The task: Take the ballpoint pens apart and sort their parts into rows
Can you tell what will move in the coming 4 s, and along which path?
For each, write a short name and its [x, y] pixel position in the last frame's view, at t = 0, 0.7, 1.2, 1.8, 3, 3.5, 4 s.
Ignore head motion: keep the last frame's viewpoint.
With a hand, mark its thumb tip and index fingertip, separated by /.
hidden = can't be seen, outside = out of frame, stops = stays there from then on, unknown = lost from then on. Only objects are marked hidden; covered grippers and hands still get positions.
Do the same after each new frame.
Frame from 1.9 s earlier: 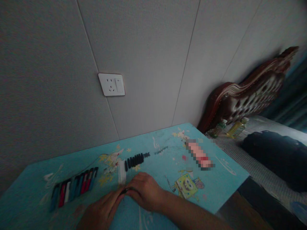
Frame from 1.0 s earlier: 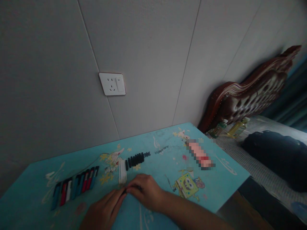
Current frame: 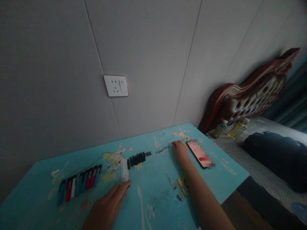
right hand: [174, 144]/[172, 144] [172, 147]/[170, 142] [150, 163]/[145, 162] [132, 186]/[136, 193] [125, 193]/[127, 189] unknown

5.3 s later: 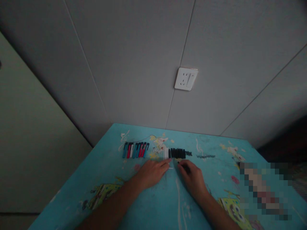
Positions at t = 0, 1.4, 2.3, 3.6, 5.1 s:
white pen ink refill: [170, 168] [169, 167] [168, 164] [171, 160] [169, 160]
black pen grip section: [181, 164] [170, 153] stops
left hand: [166, 170]/[168, 168] [165, 169]/[168, 166] [167, 163]/[170, 162] [168, 163]/[172, 159] [168, 161]/[170, 161]
right hand: [181, 166]/[179, 164] [172, 164]/[169, 162] [195, 153]/[194, 154] [190, 155]/[190, 155] [193, 155]/[191, 155]

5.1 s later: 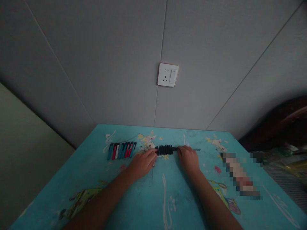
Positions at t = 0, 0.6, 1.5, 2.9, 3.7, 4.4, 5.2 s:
white pen ink refill: [156, 157] [158, 156] [153, 152] [151, 161] hidden hidden hidden
left hand: [155, 158]/[157, 158] [154, 158]/[159, 154] [144, 152]/[144, 148] [149, 159]/[152, 156] [151, 163]/[155, 156] [152, 165]/[154, 156] [153, 166]/[155, 156]
right hand: [180, 150]/[179, 150] [172, 152]/[171, 149] [164, 159]/[164, 161] [157, 164]/[155, 164] [158, 161]/[155, 156] [156, 164]/[157, 162] [157, 165]/[157, 162]

